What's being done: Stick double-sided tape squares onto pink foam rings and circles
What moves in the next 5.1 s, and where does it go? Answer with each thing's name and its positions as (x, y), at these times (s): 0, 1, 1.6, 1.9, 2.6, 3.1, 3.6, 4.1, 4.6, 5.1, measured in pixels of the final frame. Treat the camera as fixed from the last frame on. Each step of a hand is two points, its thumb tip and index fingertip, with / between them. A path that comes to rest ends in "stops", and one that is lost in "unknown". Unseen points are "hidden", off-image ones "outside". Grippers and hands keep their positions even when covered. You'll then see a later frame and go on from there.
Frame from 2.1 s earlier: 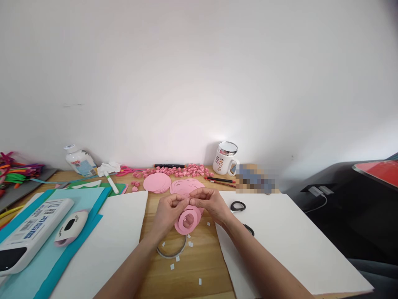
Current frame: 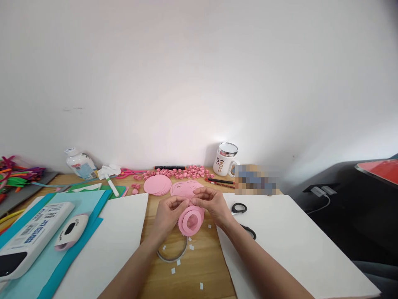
pink spiral-cut ring: (191, 219) (190, 218) (195, 223) (198, 229) (198, 237) (196, 229) (196, 221) stops
left hand: (190, 201)/(192, 202) (189, 201)/(191, 201) (192, 203)/(192, 209) (193, 204)/(193, 213) (197, 211)/(194, 224) (189, 200)/(191, 210) (189, 200)/(192, 210) (187, 199)/(189, 210) stops
right hand: (194, 201)/(195, 193) (194, 202)/(193, 192) (192, 209)/(195, 198) (192, 213)/(194, 201) (189, 228)/(188, 205) (191, 203)/(189, 198) (195, 196)/(194, 195) (194, 200)/(195, 191) (194, 200)/(194, 198) (194, 199)/(196, 195)

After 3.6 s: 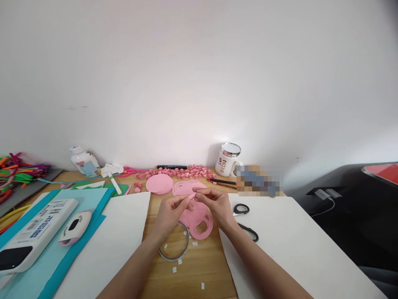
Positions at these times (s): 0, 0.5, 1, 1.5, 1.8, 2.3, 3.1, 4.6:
pink spiral-cut ring: (198, 220) (197, 220) (197, 219) (196, 218) (196, 218) (196, 218) (195, 217) (193, 212)

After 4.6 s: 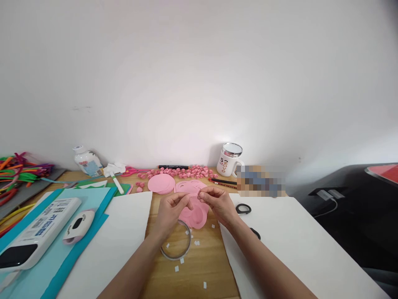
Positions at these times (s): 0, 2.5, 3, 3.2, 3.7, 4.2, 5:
right hand: (201, 195)/(201, 194) (200, 198)/(199, 194) (200, 198)/(199, 195) (200, 196)/(198, 193) (200, 197)/(199, 192) (195, 200)/(193, 196) (195, 201)/(192, 197)

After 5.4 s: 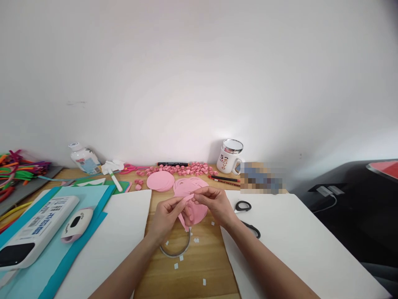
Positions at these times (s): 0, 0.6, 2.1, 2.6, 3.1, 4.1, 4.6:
left hand: (188, 201)/(192, 210) (186, 200)/(188, 211) (187, 201)/(192, 205) (189, 203)/(195, 200) stops

